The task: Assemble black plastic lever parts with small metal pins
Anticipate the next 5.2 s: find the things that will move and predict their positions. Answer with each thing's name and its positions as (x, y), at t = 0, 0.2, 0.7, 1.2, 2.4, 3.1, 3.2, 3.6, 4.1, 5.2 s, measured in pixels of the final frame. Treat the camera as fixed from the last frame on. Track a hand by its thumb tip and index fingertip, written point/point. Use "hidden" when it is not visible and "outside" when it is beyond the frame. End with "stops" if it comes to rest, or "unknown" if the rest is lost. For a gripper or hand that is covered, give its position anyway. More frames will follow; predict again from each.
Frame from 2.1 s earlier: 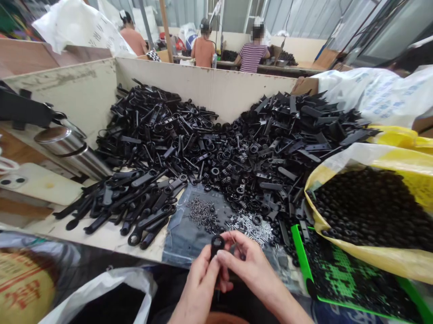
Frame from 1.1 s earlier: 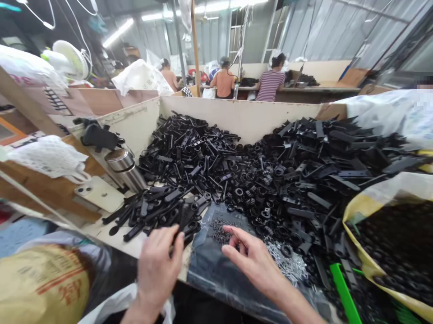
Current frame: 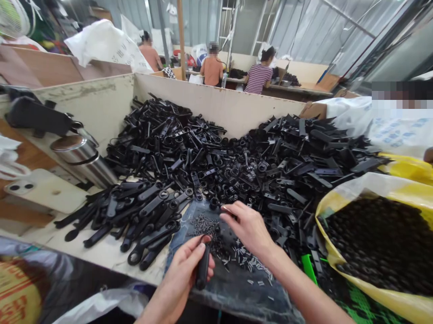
black plastic lever with ring end: (203, 265) (194, 268) (206, 283) (213, 307) (222, 311) (204, 302) (204, 303) (205, 318) (199, 311) (211, 270)
small black plastic ring: hidden hidden (218, 260) (225, 287) (227, 304) (209, 289) (209, 290) (210, 304) (205, 300) (216, 261)
thin metal rod tool: (225, 210) (219, 203) hidden hidden hidden hidden hidden hidden hidden hidden
left hand: (209, 242)/(212, 238) (196, 243)/(203, 242) (210, 261)/(214, 255) (220, 286)/(223, 283) (217, 313)/(233, 296) (213, 315)/(201, 282) (214, 316)/(202, 285) outside/(215, 306) (211, 314)/(209, 300) (231, 268)/(226, 276)
right hand: (224, 215)/(222, 213) (224, 205)/(223, 209) (224, 268)/(221, 265) (227, 296)/(221, 280) (233, 304)/(226, 284) (211, 294)/(201, 280) (211, 297)/(201, 283) (214, 307)/(203, 309) (226, 308)/(221, 291) (233, 273)/(230, 281)

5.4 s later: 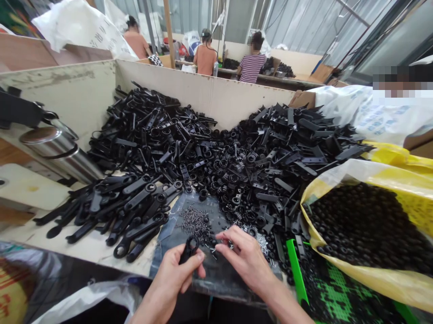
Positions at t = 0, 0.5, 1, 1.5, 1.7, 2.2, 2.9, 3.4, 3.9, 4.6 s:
black plastic lever with ring end: (189, 252) (184, 251) (183, 249) (181, 248) (181, 249) (179, 247) (181, 254) (186, 259) (191, 264) (204, 275)
small black plastic ring: (193, 243) (187, 243) (186, 240) (185, 240) (185, 240) (183, 238) (184, 244) (188, 249) (193, 253) (206, 258)
thin metal rod tool: hidden (213, 216) (210, 210) (217, 211) (215, 209) (224, 215) hidden hidden hidden hidden
left hand: (207, 250)/(203, 259) (201, 248)/(198, 256) (200, 245)/(197, 254) (199, 245)/(196, 254) (199, 245)/(196, 254) (196, 243)/(195, 253) (196, 247)/(198, 256) (202, 253)/(202, 262) (206, 259)/(207, 267) (213, 287)/(217, 268)
right hand: (216, 247)/(214, 245) (212, 221)/(211, 217) (211, 217)/(215, 217) (223, 210)/(222, 215) (222, 209)/(222, 216) (224, 217)/(220, 221) (219, 228)/(217, 237) (208, 253)/(203, 259) (213, 264)/(207, 268) (223, 263)/(220, 263)

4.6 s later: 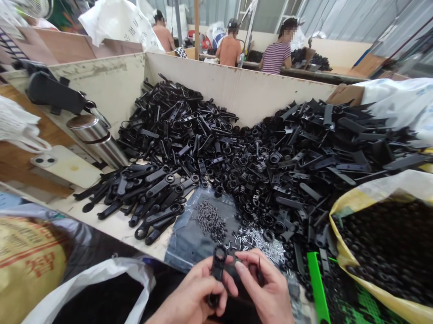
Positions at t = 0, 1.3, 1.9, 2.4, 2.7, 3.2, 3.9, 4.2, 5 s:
black plastic lever with ring end: (217, 270) (212, 267) (214, 263) (214, 262) (215, 260) (205, 248) (230, 254) (217, 256) (215, 259)
small black plastic ring: (220, 254) (218, 256) (217, 256) (217, 256) (217, 254) (202, 238) (217, 233) (212, 234) (212, 237)
thin metal rod tool: hidden hidden hidden hidden hidden hidden (300, 252) (299, 241) hidden
left hand: (226, 284)/(230, 266) (219, 264)/(219, 279) (221, 261)/(221, 275) (221, 261)/(220, 276) (221, 260)/(220, 272) (206, 255)/(203, 242) (221, 246)/(224, 235) (217, 250)/(221, 237) (214, 251)/(222, 243)
right hand: (238, 262)/(233, 261) (227, 273)/(218, 264) (239, 281)/(223, 271) (237, 282)/(220, 268) (238, 282)/(222, 269) (245, 293)/(239, 288) (301, 258)/(308, 270) (310, 253)/(307, 257) (221, 267)/(217, 272)

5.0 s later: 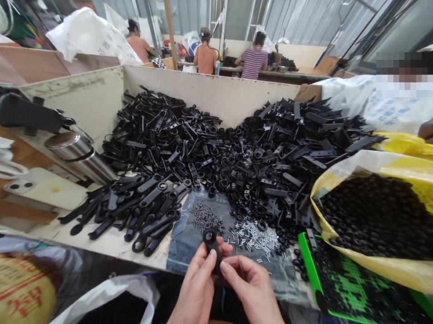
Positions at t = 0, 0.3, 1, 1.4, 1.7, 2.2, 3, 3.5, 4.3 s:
black plastic lever with ring end: (214, 252) (214, 252) (214, 272) (215, 261) (157, 211) (161, 217) stops
black plastic lever with ring end: hidden hidden hidden hidden hidden hidden (200, 259) (195, 262) (213, 273)
small black plastic ring: (210, 237) (213, 238) (219, 258) (225, 244) (163, 201) hidden hidden hidden hidden
small black plastic ring: hidden hidden hidden hidden hidden hidden hidden (215, 199) (220, 250)
thin metal rod tool: hidden hidden hidden (236, 234) (216, 199) (198, 166) hidden hidden hidden
left hand: (213, 248)/(220, 240) (220, 250)/(225, 245) (222, 283)/(227, 271) (212, 276)/(212, 262) (157, 220)/(158, 211) (154, 215)/(154, 207) (206, 247)/(209, 237) (203, 245)/(202, 240) (215, 251)/(223, 247)
right hand: (222, 263)/(219, 270) (219, 263)/(225, 270) (211, 263)/(216, 269) (216, 245)/(218, 249) (196, 210)/(194, 204) (198, 174)/(200, 177) (213, 214)/(214, 208) (215, 199)/(215, 192) (224, 261)/(221, 252)

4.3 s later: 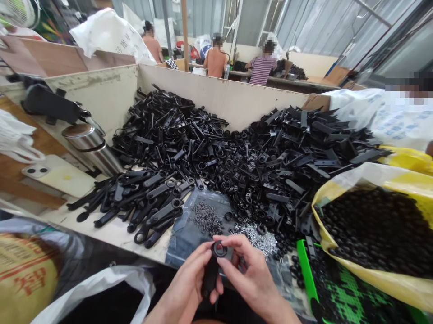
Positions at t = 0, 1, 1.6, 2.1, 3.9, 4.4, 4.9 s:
black plastic lever with ring end: (212, 269) (213, 286) (216, 287) (216, 287) (186, 266) (199, 234) (190, 251)
small black plastic ring: (219, 248) (221, 269) (220, 281) (223, 279) (193, 257) (204, 229) (194, 243)
left hand: (215, 248)/(222, 246) (220, 278)/(227, 267) (220, 287)/(229, 294) (225, 289)/(233, 288) (197, 267)/(195, 265) (197, 235)/(200, 236) (207, 247)/(202, 256)
right hand: (223, 259)/(221, 250) (231, 274)/(221, 259) (234, 288)/(217, 278) (234, 295)/(223, 262) (229, 260)/(224, 260) (229, 249)/(225, 256) (233, 248)/(229, 256)

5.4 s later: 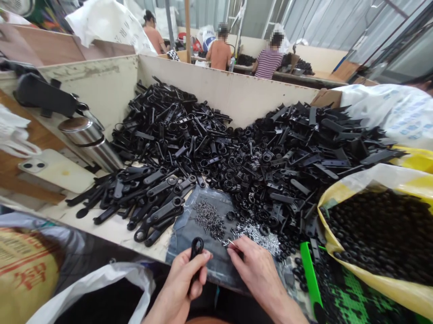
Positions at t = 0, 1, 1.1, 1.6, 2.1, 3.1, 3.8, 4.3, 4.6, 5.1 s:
black plastic lever with ring end: (195, 257) (202, 257) (203, 257) (205, 261) (215, 271) (215, 267) (210, 263) stops
small black plastic ring: (198, 245) (204, 244) (204, 245) (206, 248) (219, 253) (220, 254) (214, 254) stops
left hand: (211, 248)/(208, 257) (219, 248)/(217, 258) (219, 248)/(217, 258) (220, 254)/(216, 266) (229, 273)/(227, 266) (218, 283)/(225, 268) (218, 263)/(218, 274) (216, 260)/(218, 270) stops
right hand: (231, 245)/(230, 254) (222, 248)/(220, 249) (222, 248)/(220, 250) (227, 265)/(220, 264) (234, 262)/(232, 264) (225, 266)/(224, 280) (236, 274)/(223, 259) (234, 275)/(217, 264) stops

